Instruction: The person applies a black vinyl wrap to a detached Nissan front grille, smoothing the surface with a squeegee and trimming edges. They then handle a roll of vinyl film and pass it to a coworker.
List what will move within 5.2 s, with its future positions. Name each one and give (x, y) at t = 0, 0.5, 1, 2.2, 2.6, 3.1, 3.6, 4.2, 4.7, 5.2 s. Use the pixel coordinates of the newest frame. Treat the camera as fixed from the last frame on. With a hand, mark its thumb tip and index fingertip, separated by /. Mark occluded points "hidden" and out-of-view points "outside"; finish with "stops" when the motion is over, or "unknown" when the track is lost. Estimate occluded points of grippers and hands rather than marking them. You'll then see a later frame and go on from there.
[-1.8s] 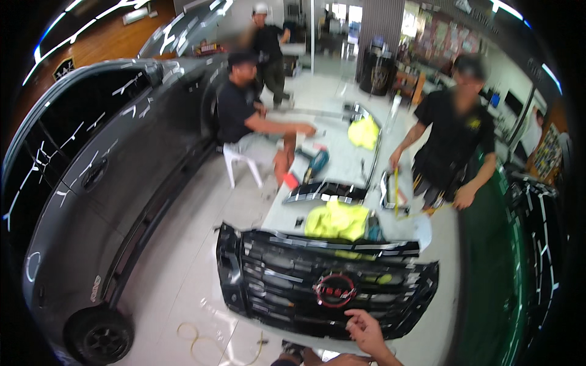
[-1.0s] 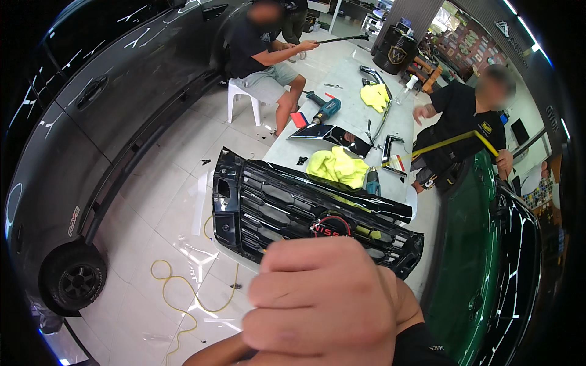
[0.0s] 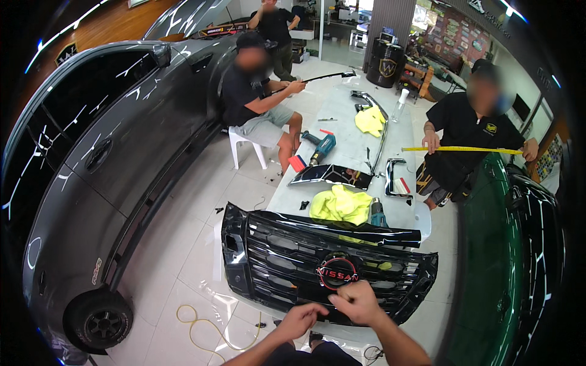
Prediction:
left hand: (316, 318)/(324, 316) (274, 301)/(277, 294) (331, 284)/(333, 276) (330, 281)/(338, 267) (334, 275)/(340, 266) (335, 273)/(340, 266) (330, 274)/(331, 269) (332, 293)/(328, 284) (336, 275)/(338, 277) (337, 282)/(339, 284)
right hand: (331, 299)/(352, 306) (302, 321)/(312, 327) (355, 319)/(353, 312) (364, 299)/(366, 291) (369, 313)/(373, 307) (367, 302)/(371, 295) (354, 290)/(359, 276) (360, 295)/(365, 283) (359, 308)/(366, 297) (357, 306)/(361, 297)

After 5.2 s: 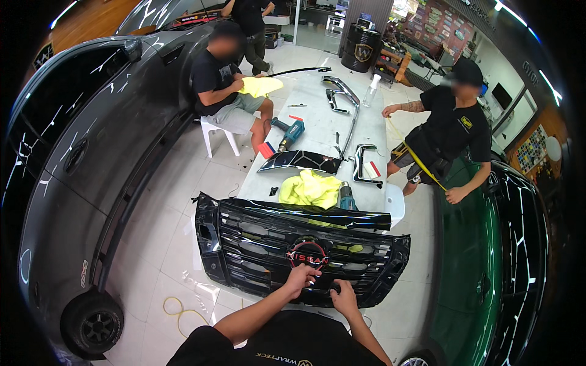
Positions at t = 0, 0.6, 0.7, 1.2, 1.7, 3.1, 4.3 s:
left hand: (312, 268)/(314, 269) (309, 282)/(310, 280) (315, 282)/(314, 284) (312, 279)/(331, 294) (287, 293)/(293, 296) (353, 303)/(355, 291) (359, 277)/(346, 270)
right hand: (333, 291)/(337, 281) (329, 290)/(332, 283) (329, 287)/(330, 286) (322, 275)/(320, 271) (310, 282)/(308, 281) (355, 342)/(350, 343) (370, 279)/(371, 274)

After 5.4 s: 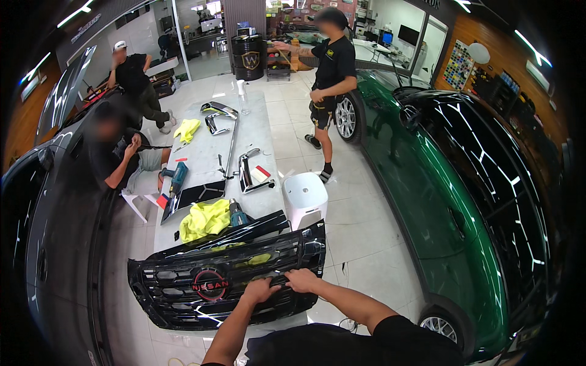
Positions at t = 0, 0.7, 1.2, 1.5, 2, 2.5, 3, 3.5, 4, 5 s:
left hand: (280, 287)/(271, 283) (249, 297)/(241, 289) (251, 299)/(243, 288) (253, 300)/(244, 290) (253, 299)/(246, 291) (253, 299)/(246, 289) (250, 295)/(247, 292) (238, 308)/(230, 297) (252, 297)/(242, 287) (241, 302)/(241, 300)
right hand: (287, 284)/(288, 277) (262, 294)/(264, 284) (262, 295)/(268, 286) (263, 294)/(268, 285) (264, 295)/(267, 283) (267, 296)/(267, 283) (269, 298)/(268, 283) (264, 293)/(264, 279) (267, 293)/(266, 281) (265, 275)/(266, 274)

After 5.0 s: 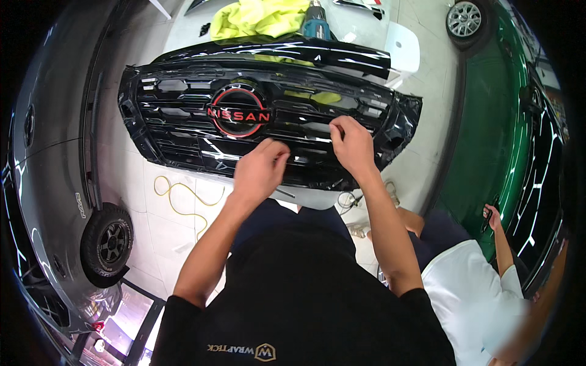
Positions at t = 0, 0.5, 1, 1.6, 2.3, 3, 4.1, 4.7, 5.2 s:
red and white squeegee: (369, 3) (369, 3) (369, 3) (369, 3) (369, 3) (369, 3) (369, 3) outside outside
left hand: (285, 155)/(285, 152) (183, 158)/(182, 152) (157, 155)/(159, 149) (264, 99)/(270, 91) (283, 98)/(285, 93) (294, 67)/(291, 63) (264, 110)/(267, 94) (264, 100)/(268, 86) (263, 87)/(268, 73)
right hand: (334, 128)/(335, 125) (332, 145)/(334, 138) (337, 127)/(340, 119) (318, 139)/(322, 128) (313, 134)/(320, 124) (310, 136)/(317, 128) (350, 24)/(352, 25) outside outside

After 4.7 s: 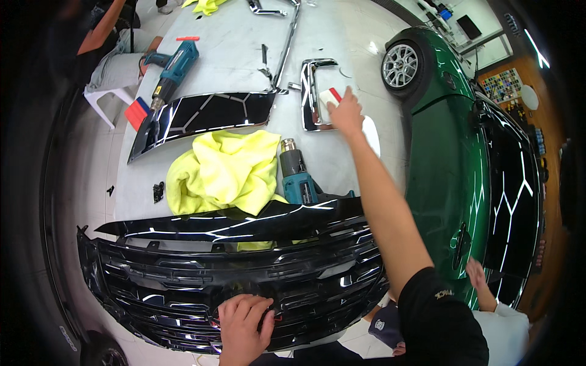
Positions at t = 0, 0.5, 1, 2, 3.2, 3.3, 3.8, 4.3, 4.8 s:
red and white squeegee: (331, 98) (366, 139) (328, 313) (305, 332) (364, 305) (361, 304) (350, 149) (304, 146) (304, 146)
left hand: (273, 316)/(273, 303) (270, 310)/(271, 295) (279, 282)/(281, 264) (270, 312)/(266, 274) (204, 307)/(207, 270) (183, 309)/(190, 277) outside outside (120, 270)/(137, 265)
right hand: (327, 105)/(350, 88) (355, 152)/(357, 132) (336, 309)/(334, 299) (333, 320)/(311, 324) (369, 298)/(365, 288) (368, 296)/(365, 284) (347, 152)/(346, 150) (342, 217)/(339, 206) (355, 223)/(349, 218)

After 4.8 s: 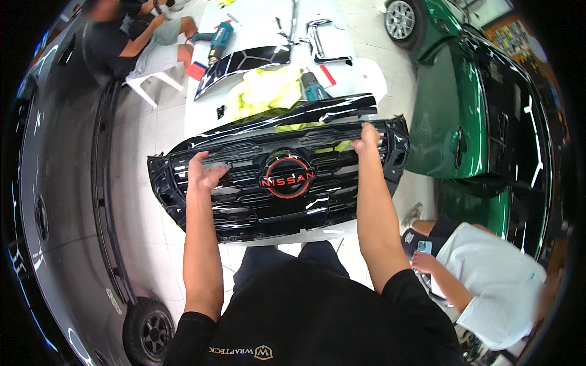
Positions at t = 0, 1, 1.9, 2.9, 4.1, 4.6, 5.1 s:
black Nissan front grille: (286, 176) (286, 195) (201, 141) (257, 262) (263, 194) (262, 176) (267, 170)
left hand: (207, 151)/(214, 157) (153, 167)/(154, 162) unknown
right hand: (362, 123)/(360, 125) (419, 123)/(412, 117) unknown

